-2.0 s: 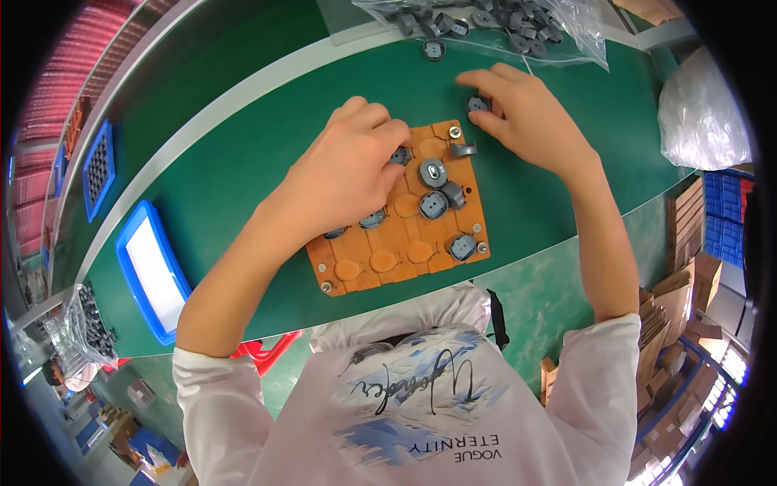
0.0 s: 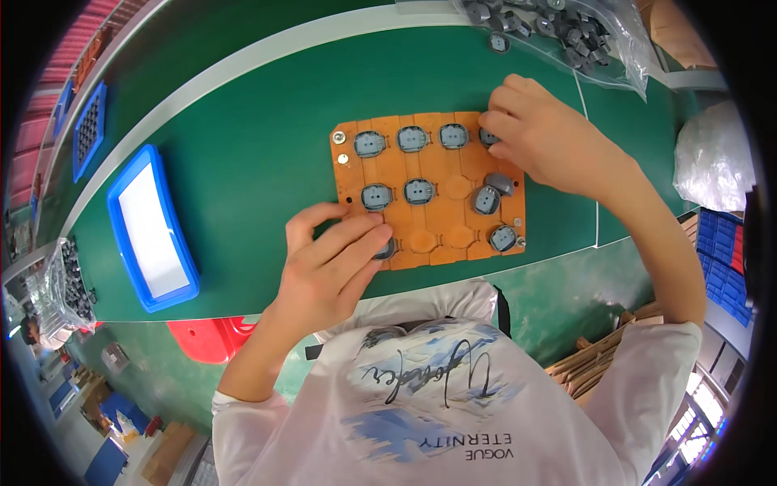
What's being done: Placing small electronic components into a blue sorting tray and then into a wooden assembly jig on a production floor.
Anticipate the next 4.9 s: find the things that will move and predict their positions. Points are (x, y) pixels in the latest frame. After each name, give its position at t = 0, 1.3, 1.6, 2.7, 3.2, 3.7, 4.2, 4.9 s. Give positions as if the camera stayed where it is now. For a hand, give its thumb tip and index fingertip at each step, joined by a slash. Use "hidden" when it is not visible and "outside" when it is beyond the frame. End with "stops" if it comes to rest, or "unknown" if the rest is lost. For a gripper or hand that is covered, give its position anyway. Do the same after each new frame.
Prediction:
round gray component: (489, 135) (583, 140) stops
round gray component: (517, 136) (517, 136) (517, 136) (517, 136) (517, 136) (517, 136) (500, 171) (471, 227)
round gray component: (384, 248) hidden hidden (429, 234) (429, 234) (429, 234) (429, 234) hidden
round gray component: (486, 199) (487, 184) (491, 184) (508, 183) (565, 179) stops
round gray component: (500, 183) (517, 183) (520, 188) hidden (529, 179) (584, 179) stops
round gray component: (503, 238) (503, 238) (503, 238) (503, 238) (503, 238) (529, 224) (552, 216) (556, 219)
left hand: (376, 267)/(388, 252) (470, 201)/(490, 172) (483, 198)/(486, 185) (506, 195)/(513, 176) (580, 134)/(580, 122) (544, 168)/(556, 164) (573, 155)/(573, 146) (506, 242)/(529, 219)
right hand: (509, 153)/(503, 132) (527, 203)/(525, 170) (523, 213)/(517, 177) (545, 194)/(542, 183) (539, 195)/(541, 177) (559, 239)/(561, 209) (566, 235)/(573, 211) (567, 238)/(570, 214)

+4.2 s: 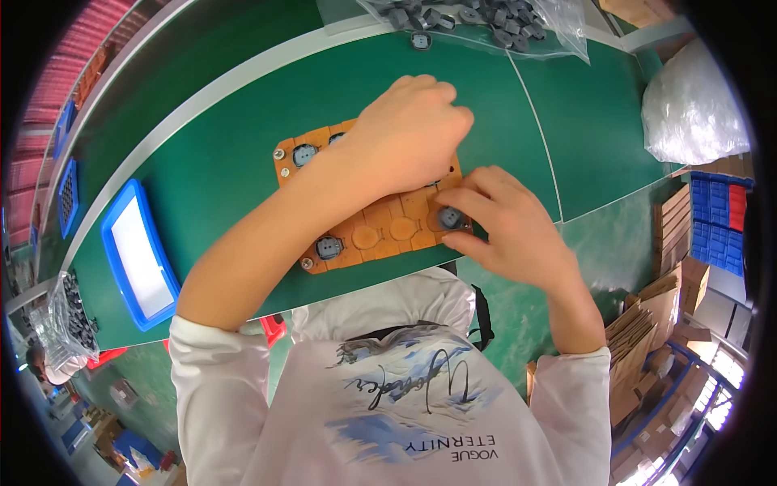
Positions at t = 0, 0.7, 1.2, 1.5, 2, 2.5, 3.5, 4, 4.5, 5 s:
orange wooden jig: (371, 188) (371, 188) (371, 188) (371, 188) (371, 188) (371, 188) (371, 188) (371, 188) (371, 188) (354, 175)
round gray component: (406, 177) (380, 241) (392, 237) (393, 240) (388, 240) (384, 241) hidden hidden hidden (78, 190)
round gray component: (450, 217) (445, 221) (455, 218) (455, 218) (455, 218) (455, 218) (432, 229) (423, 231) (415, 231) (418, 159)
round gray component: (420, 40) (420, 40) (420, 40) (470, 66) (451, 127) (416, 230) (405, 241) (388, 229) (378, 222) (81, 182)
left hand: (442, 143)/(440, 134) (367, 257)/(376, 230) (382, 253)/(390, 227) (376, 252)/(387, 225) (376, 253)/(386, 226) (374, 284)/(383, 235) (392, 251)/(398, 227) (379, 252)/(398, 239) (376, 260)/(387, 235) (325, 271)/(295, 222)
right hand: (452, 238)/(448, 209) (459, 241)/(449, 213) (447, 70)/(438, 45) (474, 69)/(465, 48) (478, 137)/(473, 115) (479, 185)/(478, 163) (446, 250)/(439, 233) (445, 241)/(437, 225) (433, 254)/(423, 233) (414, 231)/(436, 171)

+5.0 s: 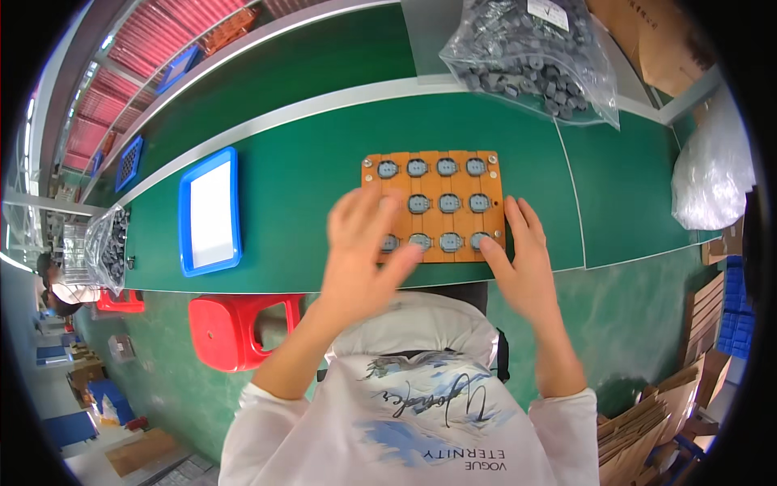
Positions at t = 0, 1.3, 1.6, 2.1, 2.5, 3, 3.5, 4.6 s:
orange wooden jig: (433, 205) (185, 113) (177, 98) stops
orange wooden jig: (231, 27) (231, 27) (231, 27) (229, 24) (257, 4) (340, 90) (359, 88) (330, 82)
orange wooden jig: hidden (190, 49) (190, 49) (213, 35) (240, 31) (323, 121) (358, 102) (390, 98)
blue tray with white liner: (177, 68) (177, 68) (176, 74) (173, 84) (182, 128) (219, 232) (223, 150) (241, 161)
left hand: (412, 255)/(401, 209) (170, 113)/(168, 117) (161, 105)/(162, 105) (180, 75)/(172, 79) unknown
right hand: (485, 242)/(507, 201) (196, 107)/(223, 85) (228, 7)/(242, 3) (231, 14)/(252, 5) outside (372, 24)/(371, 24) (386, 51)/(393, 43) (266, 36)/(276, 30)

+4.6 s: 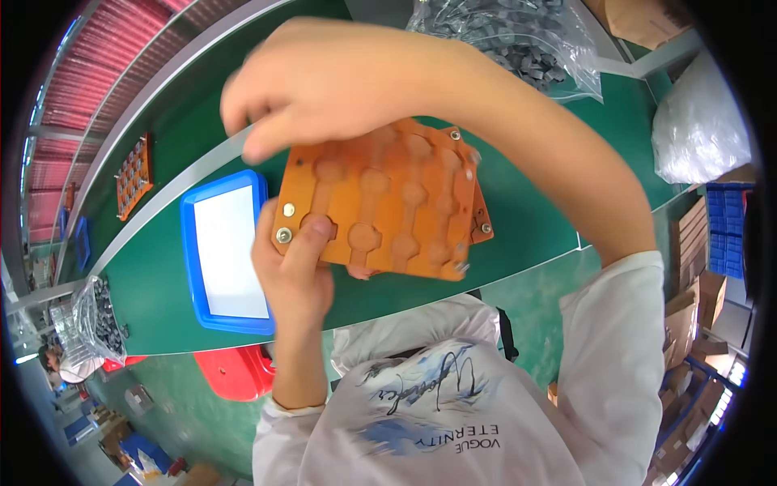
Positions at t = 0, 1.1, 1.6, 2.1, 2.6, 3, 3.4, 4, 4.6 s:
orange wooden jig: (379, 198) (424, 197) (439, 188) (460, 179) stops
round gray component: hidden hidden hidden hidden (426, 152) (411, 144) (404, 148) (407, 139) (416, 134)
round gray component: hidden hidden hidden (454, 150) (463, 146) (440, 139) (442, 135) (438, 132) (442, 127)
handful of gray components: hidden (505, 78) (539, 82) (465, 171) hidden hidden hidden hidden hidden
left hand: (314, 224)/(307, 194) (397, 188)/(371, 147) (469, 124)/(437, 119) (406, 189)/(407, 168) (421, 165)/(417, 141) (406, 160)/(411, 130) (401, 160)/(407, 136) (411, 150)/(407, 128) (410, 147)/(418, 128)
right hand: (280, 149)/(286, 117) (494, 86)/(497, 61) (519, 87)/(527, 66) (453, 210)/(430, 151) (469, 165)/(445, 124) (455, 147)/(443, 128) (449, 139)/(440, 115) (446, 139)/(444, 118) (449, 137)/(449, 116)

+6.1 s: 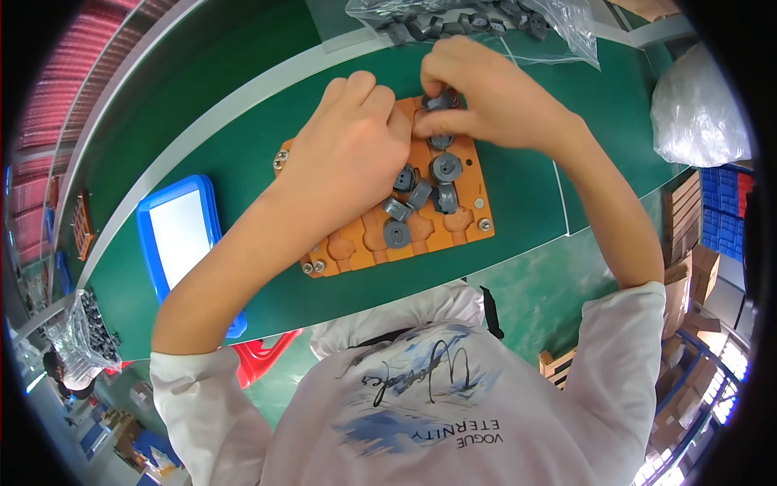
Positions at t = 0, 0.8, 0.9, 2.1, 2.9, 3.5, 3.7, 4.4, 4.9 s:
round gray component: (439, 101) (427, 114) (431, 111) (435, 100) (450, 52) stops
round gray component: (441, 141) (441, 141) (441, 141) (489, 100) (448, 43) (419, 144) (414, 136) (423, 125) (419, 115)
round gray component: (404, 179) (404, 179) (404, 179) (404, 179) (377, 171) (355, 166) (378, 146) (389, 134) (385, 121)
round gray component: (396, 233) (396, 233) (396, 233) (396, 233) (396, 233) (396, 233) (396, 233) (396, 233) (441, 167)
left hand: (379, 143)/(381, 129) (436, 124)/(438, 95) (435, 123)/(437, 95) (423, 114)/(401, 95) (449, 130)/(430, 119) (365, 172)/(360, 146) (386, 162)/(382, 140) (385, 152)/(390, 130) (440, 181)/(429, 152)
right hand: (430, 120)/(447, 94) (474, 103)/(482, 80) (473, 114)/(481, 90) (499, 126)/(485, 90) (455, 70)/(431, 38) (427, 151)/(412, 130) (425, 148)/(410, 128) (438, 130)/(426, 117) (446, 122)/(426, 93)

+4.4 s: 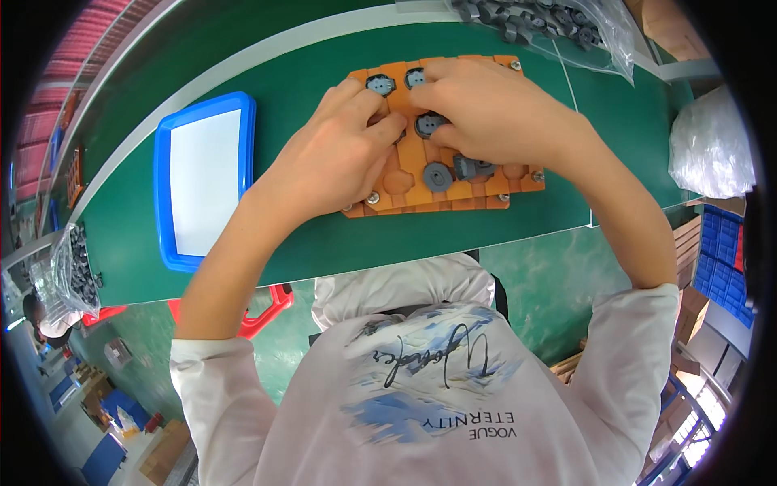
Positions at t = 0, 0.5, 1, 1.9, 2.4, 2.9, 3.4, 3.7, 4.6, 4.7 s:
round gray component: (440, 174) (440, 174) (440, 174) (440, 174) (440, 174) (440, 174) (465, 136) (478, 116) (463, 107) (459, 106)
round gray component: (434, 208) (434, 208) (434, 208) (434, 208) (434, 208) (434, 208) (533, 129) (536, 120) (525, 107) (523, 106)
round gray component: (430, 124) (425, 116) (417, 102) stops
round gray component: (391, 129) (375, 113) stops
round gray component: (437, 177) (439, 170) (402, 172) (395, 161) (388, 152) (390, 163) (394, 178) (394, 178) hidden hidden
round gray component: (464, 166) (464, 166) (434, 153) (422, 151) (419, 145) (432, 154) (432, 154) (432, 154) hidden hidden
left hand: (383, 146)/(393, 124) (433, 186)/(427, 155) (397, 192)/(397, 169) (385, 174)/(385, 156) (381, 170)/(386, 145) (426, 145)/(439, 106) (486, 118)/(506, 100) (466, 113)/(476, 102) (463, 142)/(470, 114) (472, 194)/(485, 171)
right hand: (443, 132)/(434, 117) (452, 127)/(438, 94) (443, 165)/(422, 142) (434, 165)/(429, 138) (432, 168)/(427, 140) (511, 101)/(494, 64) (515, 123)/(521, 109) (519, 134)/(512, 108) (512, 117)/(501, 91) (511, 117)/(502, 92)

